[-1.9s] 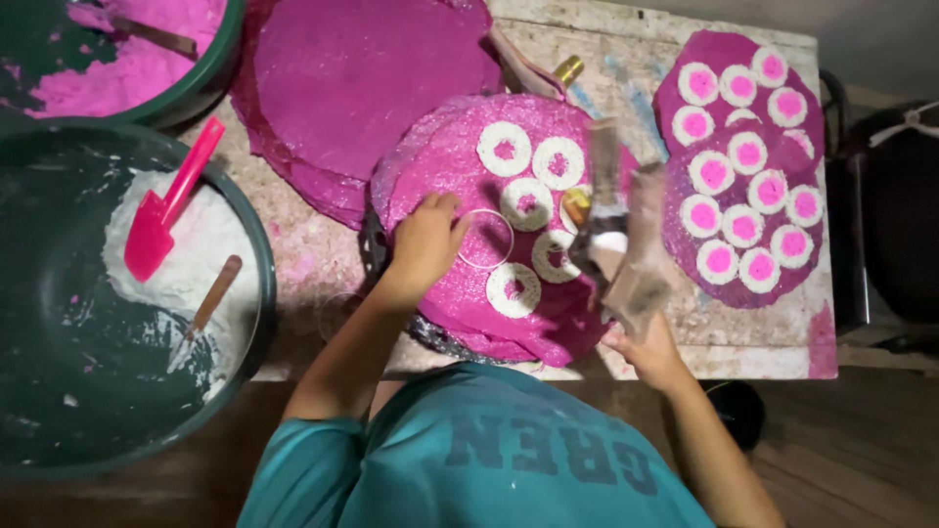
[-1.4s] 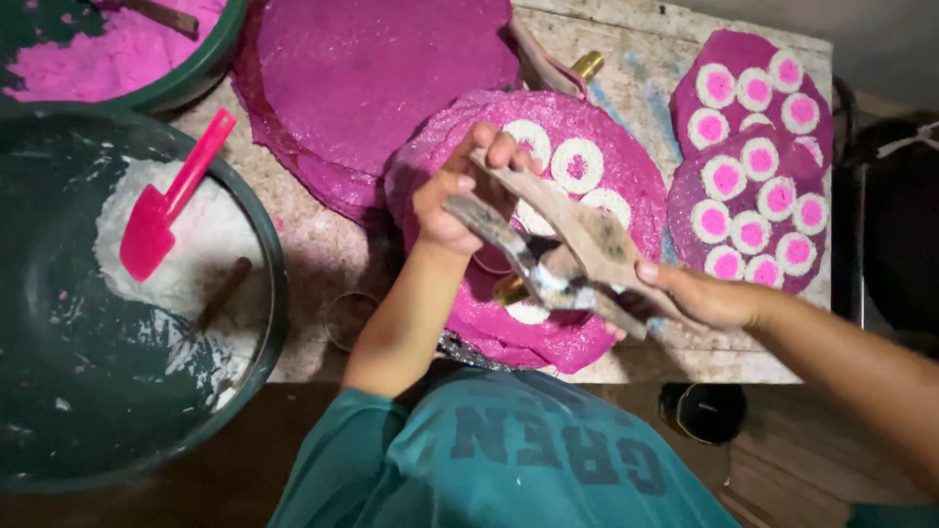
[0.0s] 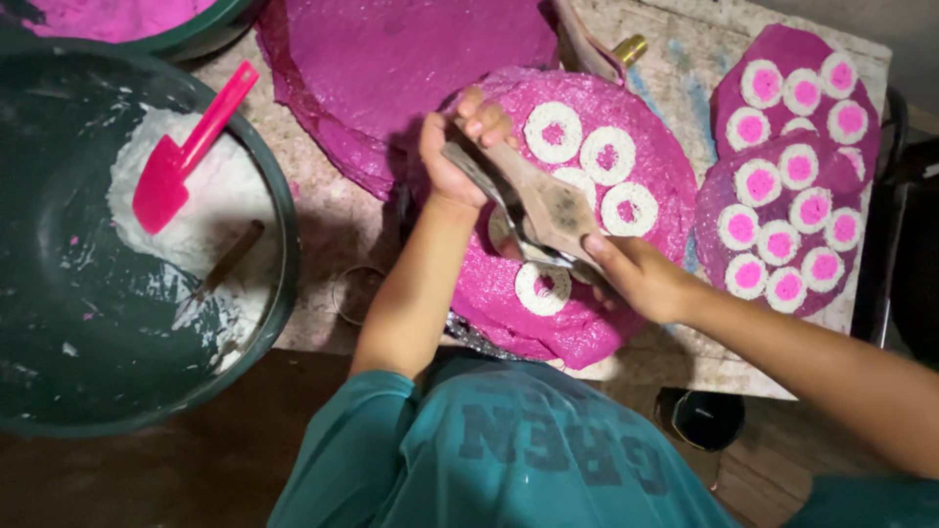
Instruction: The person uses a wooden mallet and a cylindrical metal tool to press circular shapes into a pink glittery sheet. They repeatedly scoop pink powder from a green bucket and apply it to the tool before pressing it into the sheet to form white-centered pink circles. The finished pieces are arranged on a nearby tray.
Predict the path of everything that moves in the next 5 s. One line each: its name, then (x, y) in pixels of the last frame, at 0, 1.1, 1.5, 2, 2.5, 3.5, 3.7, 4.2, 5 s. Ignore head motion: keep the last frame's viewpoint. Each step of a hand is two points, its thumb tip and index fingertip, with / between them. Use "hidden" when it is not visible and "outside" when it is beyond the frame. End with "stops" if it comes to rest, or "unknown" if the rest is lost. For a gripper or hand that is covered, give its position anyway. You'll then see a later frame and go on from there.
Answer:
wooden press with brass nozzle for white dough: (538, 216) (731, 247) (550, 202) (495, 153) (503, 128) (706, 206) (723, 238) (705, 237) outside
thin white ring mold: (511, 232) (481, 171) (479, 173) (476, 176) (476, 176) (486, 178) (471, 172) (449, 208) (422, 214)
left hand: (442, 112)/(461, 119) (481, 207)/(478, 108) (423, 69)/(518, 53) (376, 63)/(403, 85) (391, 29)/(410, 54) (481, 220)/(499, 129) (466, 220)/(464, 123) (455, 250)/(430, 146) outside
right hand: (593, 236)/(592, 281) (781, 327)/(692, 282) (615, 221)/(579, 261) (537, 169)/(549, 213) (538, 152)/(549, 173) (730, 261)/(667, 256) (742, 300)/(673, 287) (705, 310)/(661, 308) outside

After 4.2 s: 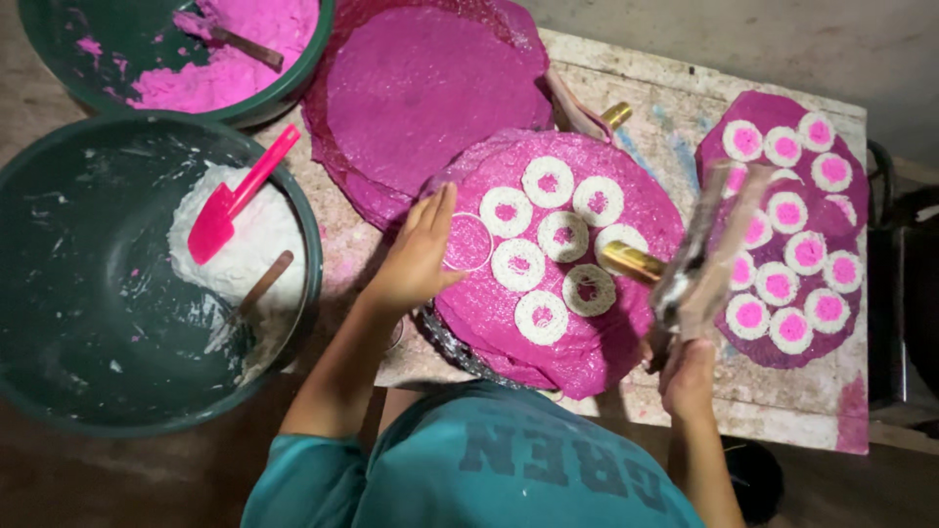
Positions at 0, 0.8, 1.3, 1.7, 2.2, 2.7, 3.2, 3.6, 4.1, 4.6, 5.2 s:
wooden press with brass nozzle for white dough: (698, 270) outside (51, 523) outside outside outside outside outside outside outside outside
thin white ring mold: (464, 242) (439, 250) stops
wooden-handled knife with white dough: (254, 296) (254, 296) (254, 296) (232, 300) (205, 304) (251, 341) (193, 331) (133, 342) (134, 320) (88, 307) (97, 308)
left hand: (468, 274)/(450, 181) outside (14, 527)/(66, 498) outside outside outside outside (40, 384)/(16, 344) outside outside outside
right hand: (702, 337)/(661, 338) outside outside/(164, 526) (8, 324)/outside (153, 319)/(158, 311) (197, 363)/(198, 353) (70, 374)/(86, 374) outside outside outside outside

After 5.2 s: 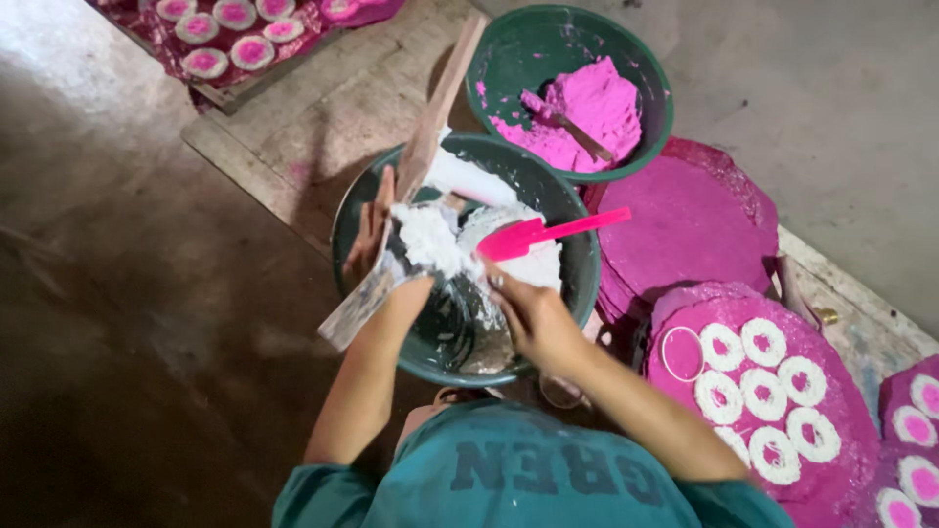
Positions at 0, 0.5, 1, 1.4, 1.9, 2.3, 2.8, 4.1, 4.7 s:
wooden press with brass nozzle for white dough: (408, 223) (405, 211) (594, 287) (783, 458) (913, 493) (896, 437) (832, 357) (831, 347) (888, 342)
thin white ring mold: (682, 353) (682, 353) (682, 353) (682, 353) (682, 353) (682, 353) (682, 353) (682, 353) (738, 359)
wooden-handled knife with white dough: (472, 267) (468, 261) (495, 298) (516, 325) stops
left hand: (441, 228)/(409, 188) (431, 232)/(408, 193) (562, 353)/(580, 342) (700, 467)/(728, 432) outside/(919, 490) (900, 331)/outside (749, 256)/(771, 261) (766, 249)/(799, 259) (753, 351)/(752, 287)
right hand: (499, 303)/(482, 262) (500, 292)/(489, 265) (686, 302)/(644, 229) outside outside outside/(860, 488) (889, 389)/(837, 429) (885, 382)/(852, 413) outside/(862, 404)

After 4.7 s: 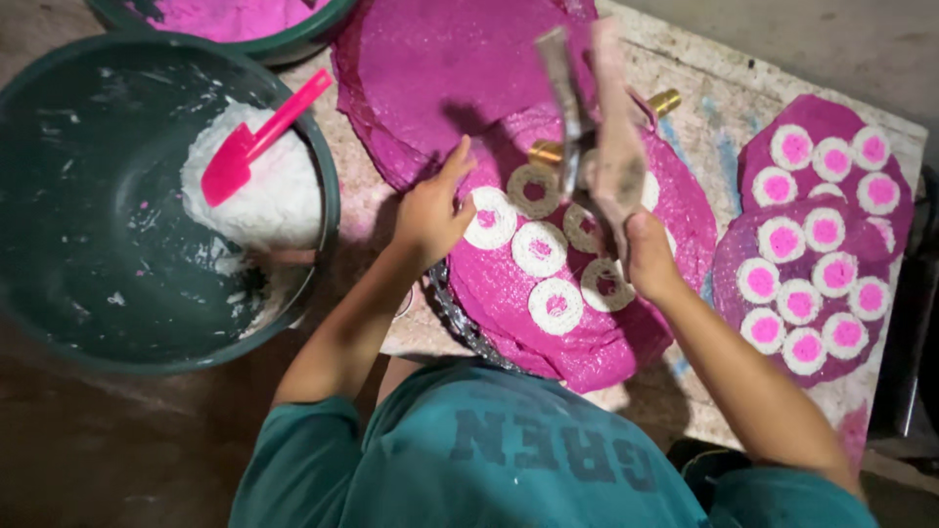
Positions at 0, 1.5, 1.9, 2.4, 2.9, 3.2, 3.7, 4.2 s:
wooden press with brass nozzle for white dough: (599, 154) (694, 241) (546, 242) (502, 213) (504, 194) (502, 212) (674, 198) (524, 36)
thin white ring mold: (487, 219) (488, 239) (488, 239) (488, 239) (488, 239) (488, 239) (484, 227) (389, 287)
left hand: (476, 210)/(456, 138) (441, 235)/(440, 195) (404, 118)/(473, 126) (366, 128)/(406, 149) (367, 93)/(407, 124) (390, 121)/(422, 149) (495, 263)/(478, 186) (418, 311)/(365, 257)
right hand: (640, 217)/(598, 226) (715, 315)/(649, 287) (602, 245)/(581, 290) (552, 224)/(560, 249) (546, 211)/(550, 216) (557, 221)/(573, 250) (719, 256)/(658, 258) (531, 113)/(560, 99)

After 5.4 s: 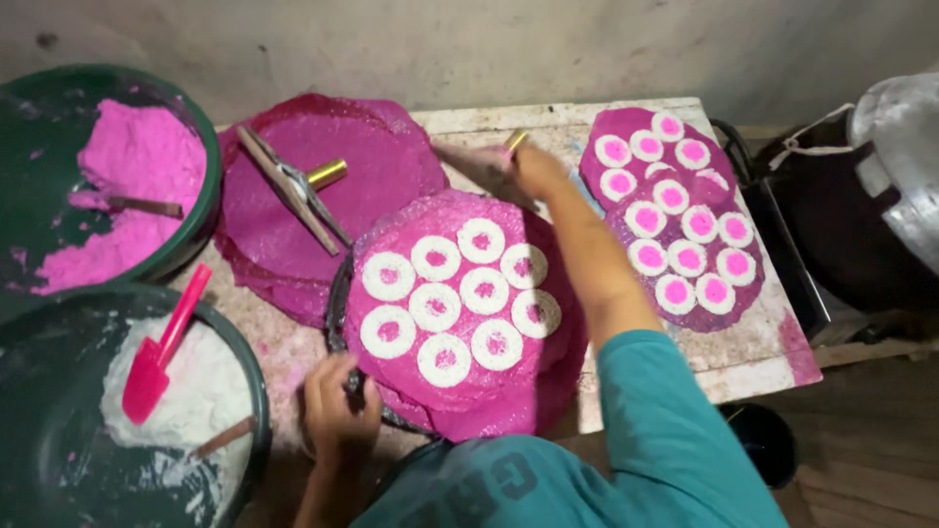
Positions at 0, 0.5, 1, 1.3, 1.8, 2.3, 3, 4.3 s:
wooden press with brass nozzle for pink dough: (491, 167) (422, 261) (411, 268) (422, 260) (420, 248) (426, 214) outside outside
wooden-handled knife with pink dough: (135, 205) (135, 205) (135, 205) (135, 205) (135, 205) (135, 205) (135, 205) (100, 175)
round steamer tray with pink sheet and white dough rings: (455, 311) (500, 274) stops
left hand: (368, 377)/(350, 355) (314, 191)/(342, 179) (317, 214)/(335, 237) (325, 213)/(342, 236) (349, 256)/(373, 249) (371, 319)/(335, 269) outside outside
right hand: (506, 162)/(515, 152) (472, 248)/(472, 279) (454, 264)/(470, 282) (460, 256)/(479, 278) (476, 251)/(493, 275) (464, 253)/(471, 258) outside (143, 190)/(132, 170)

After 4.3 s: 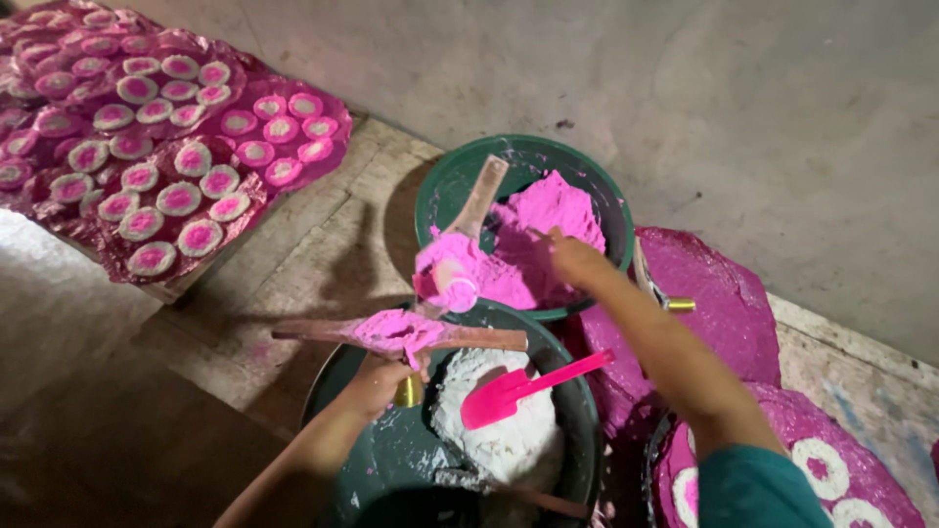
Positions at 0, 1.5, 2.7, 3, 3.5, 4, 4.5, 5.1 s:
wooden press with brass nozzle for pink dough: (423, 305) (504, 259) (505, 344) (479, 282) (487, 260) (471, 256) (447, 249) (440, 249)
wooden-handled knife with pink dough: (540, 238) (581, 284) (612, 379) (582, 313) (582, 291) (622, 306) (537, 329) (555, 362)
left hand: (421, 362)/(425, 354) (512, 322)/(517, 314) (515, 354)/(527, 318) (492, 311)/(486, 277) (493, 280)/(479, 232) (486, 294)/(477, 270) (464, 291)/(461, 281) (460, 304)/(462, 291)
right hand: (555, 260)/(552, 241) (624, 328)/(615, 298) (577, 414)/(563, 384) (625, 373)/(611, 342) (617, 323)/(595, 302) (637, 350)/(609, 321) (589, 409)/(570, 364) (583, 402)/(569, 424)

